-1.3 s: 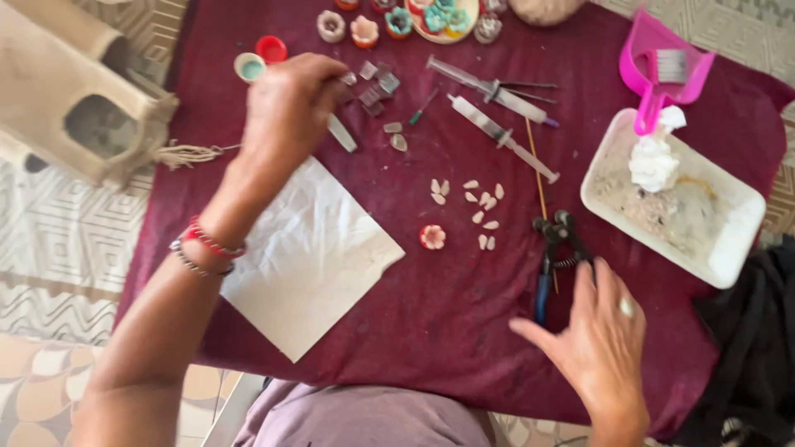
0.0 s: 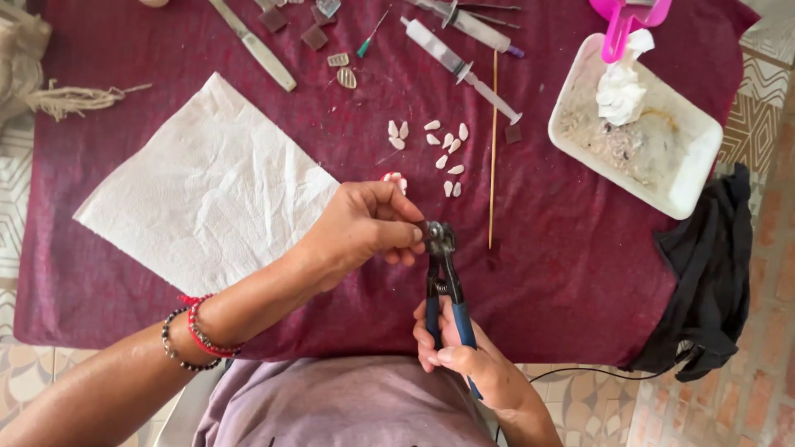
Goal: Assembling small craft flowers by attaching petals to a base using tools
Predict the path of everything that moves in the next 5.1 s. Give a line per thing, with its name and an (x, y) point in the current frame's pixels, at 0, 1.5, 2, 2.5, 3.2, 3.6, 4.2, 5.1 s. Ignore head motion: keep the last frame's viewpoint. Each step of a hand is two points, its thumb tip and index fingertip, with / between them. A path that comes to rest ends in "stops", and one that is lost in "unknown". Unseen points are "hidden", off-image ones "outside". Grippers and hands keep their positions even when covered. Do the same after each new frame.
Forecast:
blue-handled tile nippers: (445, 288) (335, 276) (319, 271) stops
small dark glass tile: (421, 232) (291, 220) (284, 220) stops
left hand: (419, 235)/(415, 224) (288, 231)/(305, 212) (282, 228)/(298, 211) (284, 225)/(288, 203) (284, 225)/(284, 213) stops
right hand: (440, 353)/(416, 323) (349, 344)/(337, 326) (332, 337)/(325, 320) (332, 341)/(310, 316) (335, 333)/(330, 320) (331, 336)/(330, 327) (333, 335)/(319, 321) (339, 334)/(326, 321)

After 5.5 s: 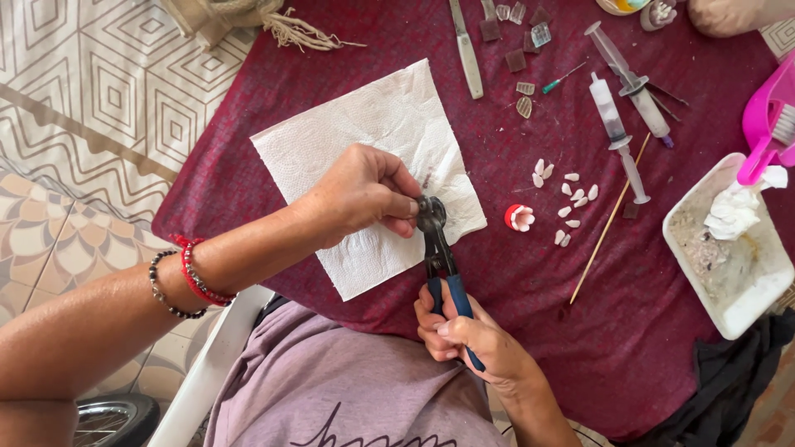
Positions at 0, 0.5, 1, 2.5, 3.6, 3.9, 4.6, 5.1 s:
right hand: (441, 330)/(429, 311) (442, 325)/(429, 306) (443, 332)/(407, 303) (436, 331)/(419, 312) (445, 326)/(414, 304) (440, 334)/(402, 298) (433, 331)/(412, 311) (425, 326)/(417, 310)

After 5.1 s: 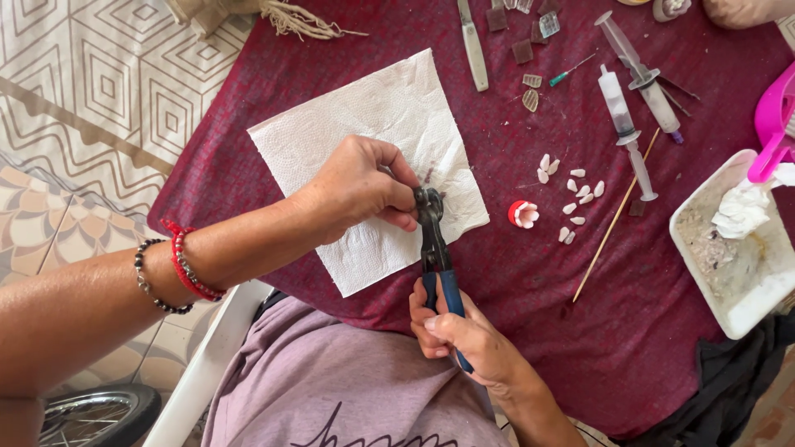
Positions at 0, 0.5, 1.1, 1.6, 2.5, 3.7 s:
blue-handled tile nippers: (437, 257) (442, 256) (439, 258) (437, 257) (485, 271) (466, 282)
left hand: (416, 206)/(412, 190) (414, 206)/(419, 189) (419, 212)/(417, 193) (417, 211)/(416, 193) (401, 190)/(407, 192) (450, 170)/(446, 176)
right hand: (427, 323)/(418, 307) (446, 321)/(417, 299) (438, 330)/(401, 291) (438, 322)/(418, 306) (471, 330)/(484, 268) (471, 320)/(510, 268)

